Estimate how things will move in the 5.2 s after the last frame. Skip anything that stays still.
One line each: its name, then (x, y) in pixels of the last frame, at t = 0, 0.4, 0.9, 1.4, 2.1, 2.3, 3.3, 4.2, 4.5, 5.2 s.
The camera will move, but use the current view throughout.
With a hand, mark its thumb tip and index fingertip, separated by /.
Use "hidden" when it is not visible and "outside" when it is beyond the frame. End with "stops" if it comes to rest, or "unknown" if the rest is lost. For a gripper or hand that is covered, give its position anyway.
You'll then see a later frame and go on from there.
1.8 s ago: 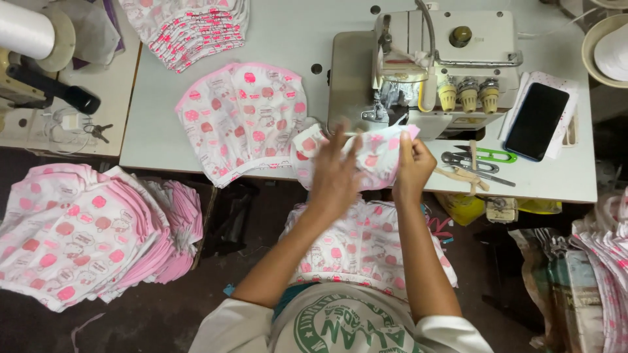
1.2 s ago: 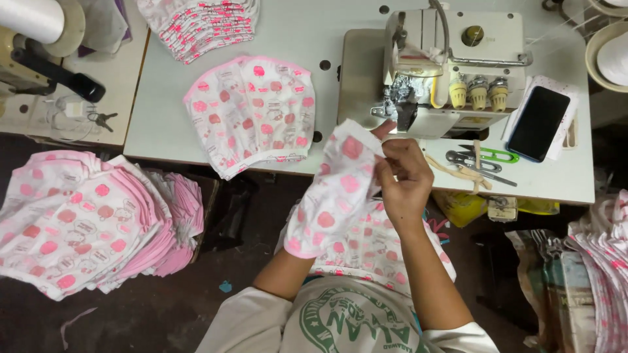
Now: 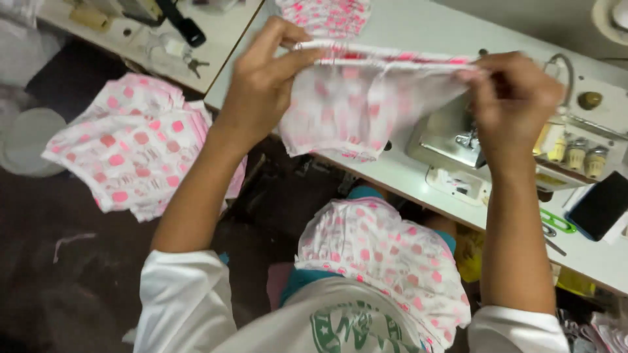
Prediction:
pink and white printed underwear: (368, 98) (336, 94) (343, 86) stops
pink and white printed underwear: (383, 253) (383, 253) (386, 248) (402, 249) (398, 209) (390, 194) (373, 136) (373, 135) (375, 132) (397, 147)
left hand: (299, 52)/(325, 54) (290, 144)/(293, 137) (319, 258)/(323, 254) (336, 214)/(341, 217) (440, 192)/(441, 183) (436, 194)/(437, 186) (468, 141)/(460, 143) (460, 152)/(473, 150) (462, 144)/(474, 147) (468, 97)/(483, 90)
right hand: (463, 64)/(476, 68) (380, 153)/(378, 143) (413, 308)/(415, 297) (516, 326)/(510, 313) (445, 197)/(447, 179) (445, 197)/(447, 185) (476, 146)/(474, 147) (444, 175)/(443, 177) (445, 183)/(440, 186) (445, 184)/(443, 191)

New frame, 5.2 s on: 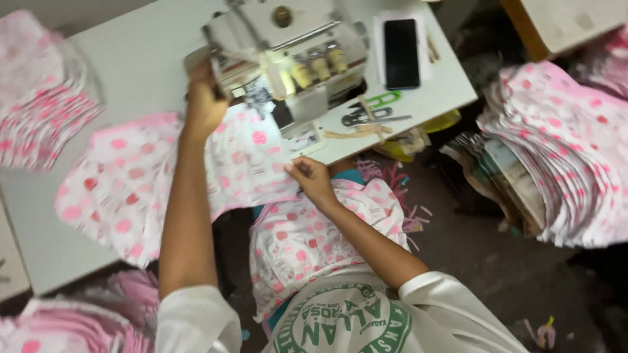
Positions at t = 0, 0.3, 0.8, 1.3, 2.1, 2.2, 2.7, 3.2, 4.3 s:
pink and white printed underwear: (240, 162) (244, 161) (215, 163) (211, 148) (197, 119) (199, 116) (201, 167) (256, 170) (249, 262)
left hand: (229, 88)/(231, 74) (228, 125)/(230, 120) (261, 139)/(236, 115) (255, 169)/(250, 137) (236, 125)/(246, 108) (238, 119)/(240, 100) (272, 183)/(243, 163) (301, 179)/(289, 158) (233, 227)/(212, 193)
right hand: (287, 167)/(291, 173) (287, 173)/(287, 173) (293, 180)/(291, 184) (284, 164)/(288, 169) (274, 131)/(286, 151) (275, 135)/(286, 156) (255, 151)/(260, 165) (292, 124)/(292, 139) (244, 206)/(238, 194)

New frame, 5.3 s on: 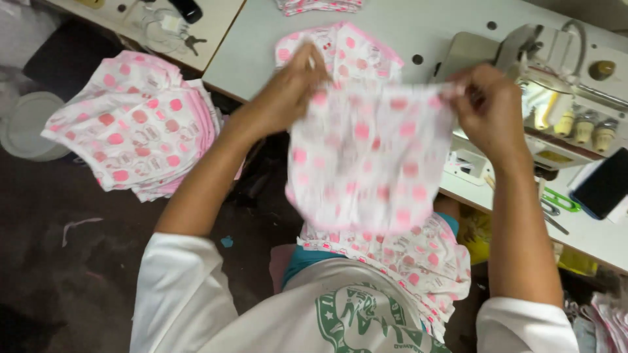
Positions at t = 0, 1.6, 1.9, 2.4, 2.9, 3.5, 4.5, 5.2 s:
pink and white printed underwear: (368, 157) (346, 60) stops
pink and white printed underwear: (412, 255) (388, 229) (374, 201) (423, 181) (462, 201) (397, 118) (410, 104) (425, 124)
left hand: (305, 89)/(326, 89) (322, 223)/(323, 215) (299, 121)/(315, 145) (428, 172)/(428, 164) (436, 184)/(432, 168) (474, 121)/(463, 120) (459, 126)/(474, 128) (462, 76)/(473, 77)

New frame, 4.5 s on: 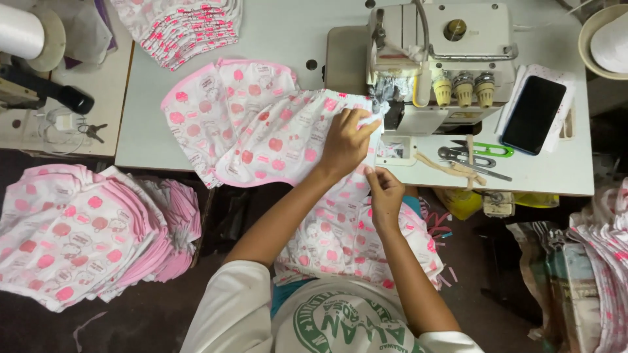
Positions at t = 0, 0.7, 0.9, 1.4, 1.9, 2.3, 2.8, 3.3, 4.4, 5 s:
pink and white printed underwear: (292, 137) (319, 145) (320, 144) (320, 145) (302, 136) (299, 129) (311, 119) (317, 101) (336, 158) (305, 193)
left hand: (365, 126)/(379, 123) (353, 74)/(362, 72) (351, 68)/(359, 74) (342, 74)/(347, 82) (392, 138)/(398, 134) (363, 125)/(358, 96) (354, 167)/(371, 142) (341, 138)/(364, 124) (382, 196)/(374, 167) (332, 125)/(341, 115)
right hand: (366, 169)/(365, 170) (368, 168)/(366, 173) (368, 168)/(366, 172) (370, 172)/(367, 172) (360, 179)/(362, 181) (368, 181)/(366, 183) (373, 162)/(369, 163) (375, 137)/(374, 149) (392, 144)/(387, 153) (350, 182)/(352, 167)

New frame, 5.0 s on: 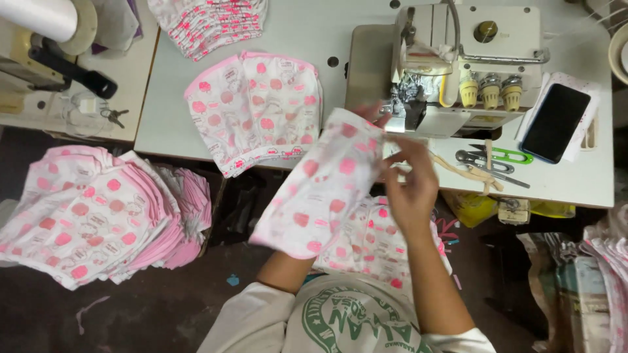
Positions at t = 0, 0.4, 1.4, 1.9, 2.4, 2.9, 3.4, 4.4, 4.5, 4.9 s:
pink and white printed underwear: (322, 186) (336, 203) (223, 75) (255, 113) stops
pink and white printed underwear: (375, 243) (375, 243) (375, 243) (375, 243) (374, 247) (433, 270) (354, 267) (387, 216) (410, 208) (322, 146)
left hand: (352, 121)/(362, 112) (361, 174)/(343, 164) (148, 121)/(150, 121) (291, 252)/(293, 252) (298, 255)/(304, 250) (323, 222)/(332, 225) (214, 192)/(220, 201) (385, 193)/(379, 173) (352, 194)/(347, 156) (377, 100)/(375, 96)
right hand: (373, 173)/(376, 159) (416, 170)/(423, 162) (295, 100)/(293, 91) (376, 218)/(369, 210) (402, 301)/(410, 292) (437, 298)/(435, 280) (458, 188)/(471, 195) (440, 182)/(443, 176) (489, 184)/(494, 180) (398, 115)/(398, 112)

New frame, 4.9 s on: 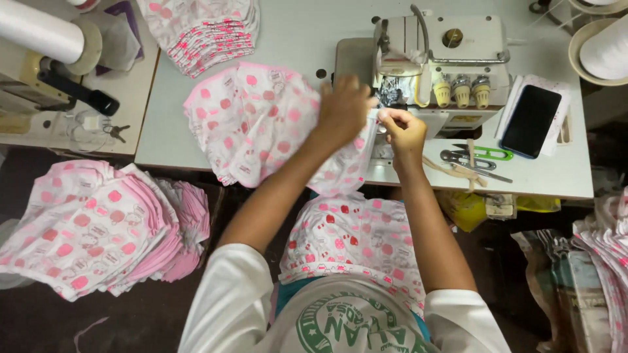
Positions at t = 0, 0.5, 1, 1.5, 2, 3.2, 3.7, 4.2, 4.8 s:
pink and white printed underwear: (309, 142) (305, 141) (305, 137) (304, 136) (334, 142) (327, 117) (330, 120) (334, 89) (319, 124)
left hand: (361, 103)/(360, 100) (371, 106)/(369, 97) (370, 124)/(377, 122) (366, 118)/(376, 121) (355, 79)/(370, 57) (366, 116)/(365, 91) (356, 166)/(375, 157) (346, 117)/(369, 104) (354, 159)/(340, 131)
right hand: (382, 115)/(381, 113) (391, 111)/(390, 117) (372, 162)/(371, 166) (378, 156)/(375, 163) (373, 172)/(373, 180) (373, 154)/(375, 162) (382, 172)/(380, 177) (381, 123)/(385, 144) (356, 131)/(352, 145)

